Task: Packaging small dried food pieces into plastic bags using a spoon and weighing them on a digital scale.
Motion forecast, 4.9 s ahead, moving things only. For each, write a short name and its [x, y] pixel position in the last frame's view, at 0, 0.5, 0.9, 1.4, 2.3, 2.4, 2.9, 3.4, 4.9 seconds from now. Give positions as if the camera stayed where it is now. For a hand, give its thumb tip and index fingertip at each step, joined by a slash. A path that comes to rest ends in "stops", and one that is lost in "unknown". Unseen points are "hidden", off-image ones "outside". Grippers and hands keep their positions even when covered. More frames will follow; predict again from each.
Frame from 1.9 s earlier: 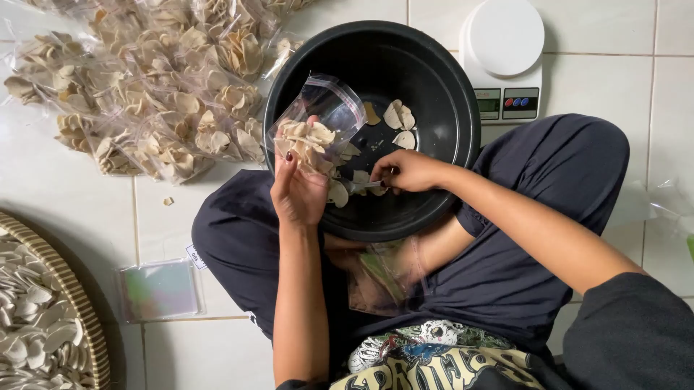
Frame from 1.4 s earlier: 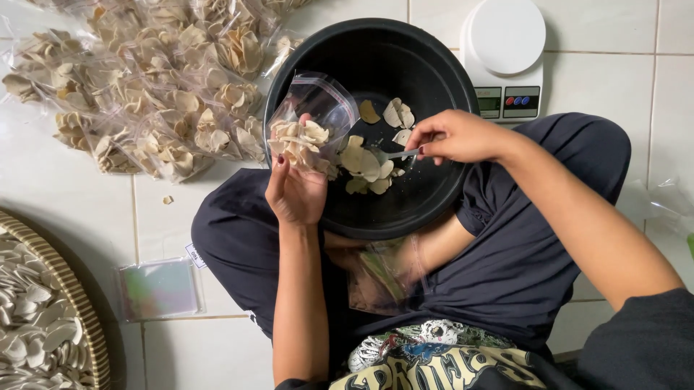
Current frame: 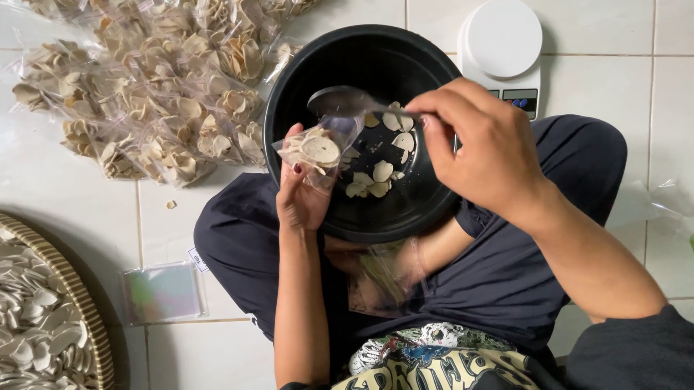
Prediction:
metal spoon: [363, 105] [377, 166] [372, 164] [366, 161] stops
clear plastic bag of dried chips: [319, 148] [329, 146] [335, 142] [403, 92] [511, 47] [510, 48] [509, 52] [509, 52] [292, 164]
left hand: [303, 169]/[298, 126] [309, 161]/[304, 132] [316, 162]/[303, 121] [322, 167]/[319, 123] [268, 174]/[263, 167] [287, 172]/[272, 164] [293, 177]/[269, 155] [292, 178]/[269, 156] [269, 188]/[275, 155]
right hand: [428, 114]/[411, 109] [389, 183]/[385, 170] [352, 202]/[359, 115] [438, 85]/[439, 83] [553, 42]/[550, 46] [558, 40]/[552, 36] [592, 16]/[587, 28] [581, 34]/[583, 35] [372, 145]/[373, 139]

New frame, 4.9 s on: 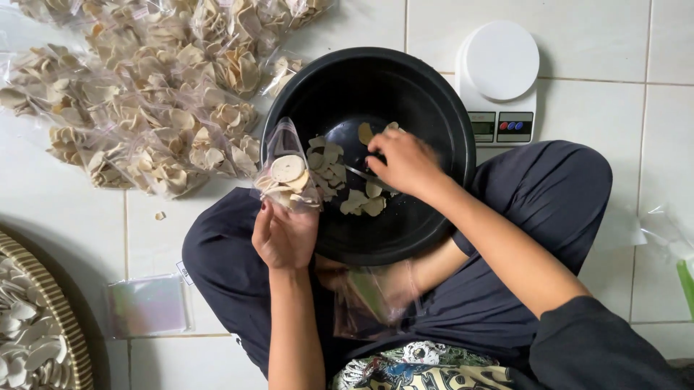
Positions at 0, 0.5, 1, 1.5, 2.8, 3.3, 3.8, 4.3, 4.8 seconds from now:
metal spoon: [358, 173] [359, 161] [364, 195] [393, 181] [397, 153] [347, 163] stops
clear plastic bag of dried chips: [287, 171] [290, 173] [290, 172] [303, 174] [294, 204] [305, 197] [317, 194] [467, 58] [502, 71]
left hand: [264, 201]/[271, 166] [261, 210]/[266, 166] [263, 210]/[266, 163] [271, 211]/[272, 169] [258, 221]/[278, 162] [281, 214]/[281, 161] [292, 220]/[290, 165] [279, 212]/[283, 161] [276, 212]/[283, 162]
right hand: [371, 159]/[372, 152] [374, 162]/[378, 164] [376, 192]/[375, 194] [430, 171]/[425, 175] [432, 156]/[434, 154] [371, 185]/[375, 137] [323, 224]/[329, 214] [493, 56]/[498, 51] [523, 57]/[529, 63]

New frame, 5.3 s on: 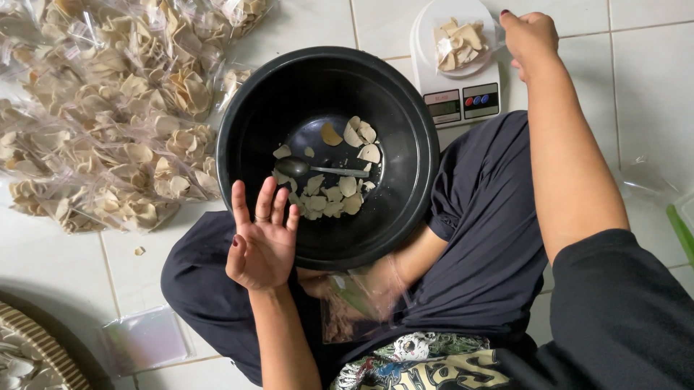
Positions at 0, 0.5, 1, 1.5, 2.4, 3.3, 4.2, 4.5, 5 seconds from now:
clear plastic bag of dried chips: [462, 44] [462, 44] [462, 44] [460, 46] [272, 210] [128, 193] [137, 152] [128, 157] hidden
left hand: [239, 238]/[239, 185] [240, 239]/[240, 185] [239, 239]/[240, 186] [239, 238]/[240, 185] [320, 224]/[244, 191] [202, 181]/[132, 155] [186, 131]/[90, 112] [179, 141]/[69, 128] [152, 173]/[68, 185]
right hand: [507, 13]/[510, 30] [513, 13]/[515, 30] [495, 21]/[494, 42] [476, 44]/[481, 44] [296, 231]/[291, 231] [430, 150]/[436, 113] [420, 147]/[422, 116] [394, 210]/[390, 197] [386, 279]/[391, 270]

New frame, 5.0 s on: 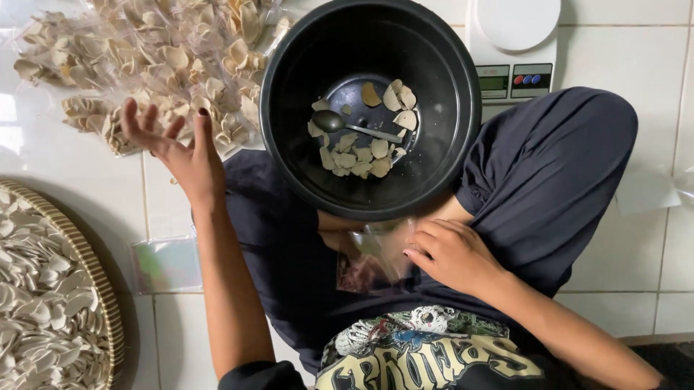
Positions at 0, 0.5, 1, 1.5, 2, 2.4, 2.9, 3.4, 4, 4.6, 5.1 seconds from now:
small clear plastic bag: [382, 247] [388, 249] [406, 255] [403, 249] [397, 231] [398, 236] [400, 236] [403, 256] [403, 271] [405, 271] [419, 280]
left hand: [201, 106]/[128, 99] [294, 180]/[259, 162] [359, 285]/[360, 201] [374, 251]/[367, 216] [355, 236]/[343, 210] [375, 241]/[351, 214] [375, 245]/[366, 235] [388, 259]/[379, 258] [378, 280]/[375, 231] [384, 288]/[382, 257] [403, 289]/[404, 274]
right hand: [405, 250]/[412, 242] [408, 245]/[414, 248] [411, 261]/[410, 262] [435, 227]/[407, 237] [441, 234]/[435, 210] [442, 230]/[450, 211] [449, 226]/[469, 227] [442, 238]/[428, 239] [438, 323]/[410, 281] [455, 327]/[410, 273] [452, 336]/[405, 291]

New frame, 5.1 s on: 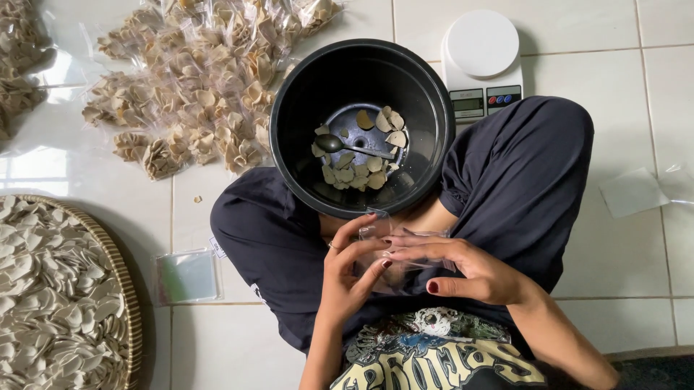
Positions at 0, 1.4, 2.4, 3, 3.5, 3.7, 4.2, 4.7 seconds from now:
metal spoon: [349, 147] hidden [364, 89] [373, 95] [374, 162] [359, 167] [354, 151] [379, 92]
small clear plastic bag: [399, 247] [316, 125] [309, 119] [310, 121] [311, 122] [310, 122] [307, 119] [310, 114]
left hand: [387, 258]/[387, 245] [289, 136]/[288, 133] [281, 131]/[280, 128] [282, 134]/[282, 132] [283, 133]/[282, 131] [282, 135]/[284, 132] [284, 134]/[281, 127] [294, 130]/[293, 126]
right hand: [425, 286]/[387, 258] [359, 146]/[366, 138] [398, 100]/[397, 94] [405, 99]/[402, 95] [397, 154]/[393, 159] [379, 164]/[374, 167] [386, 146]/[381, 150] [432, 90]/[423, 91]

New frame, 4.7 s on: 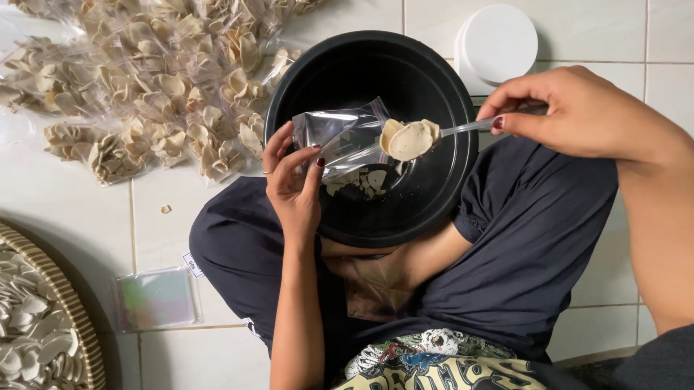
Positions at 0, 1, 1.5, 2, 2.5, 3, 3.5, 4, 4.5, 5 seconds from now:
metal spoon: [447, 131] [365, 138] [380, 183] [397, 169] [457, 112] [405, 114] [410, 49] [408, 157] [386, 149] [375, 192]
small clear plastic bag: [339, 140] [325, 134] [328, 131] [331, 128] [346, 143] [353, 141] [340, 144] [315, 166] [300, 173] [313, 149]
left hand: [318, 159]/[318, 154] [289, 161]/[290, 152] [290, 160]/[290, 151] [289, 156]/[293, 149] [317, 160]/[319, 153] [318, 162]/[315, 156] [303, 163]/[292, 126] [283, 173]/[291, 134] [275, 168]/[276, 132] [275, 168]/[277, 130]
right hand: [498, 124]/[482, 121] [379, 136]/[374, 136] [401, 174]/[396, 176] [428, 154]/[421, 159] [511, 93]/[492, 98] [445, 102]/[427, 105] [472, 56]/[463, 50] [434, 148]/[433, 151] [415, 145]/[414, 144] [401, 183]/[395, 188]

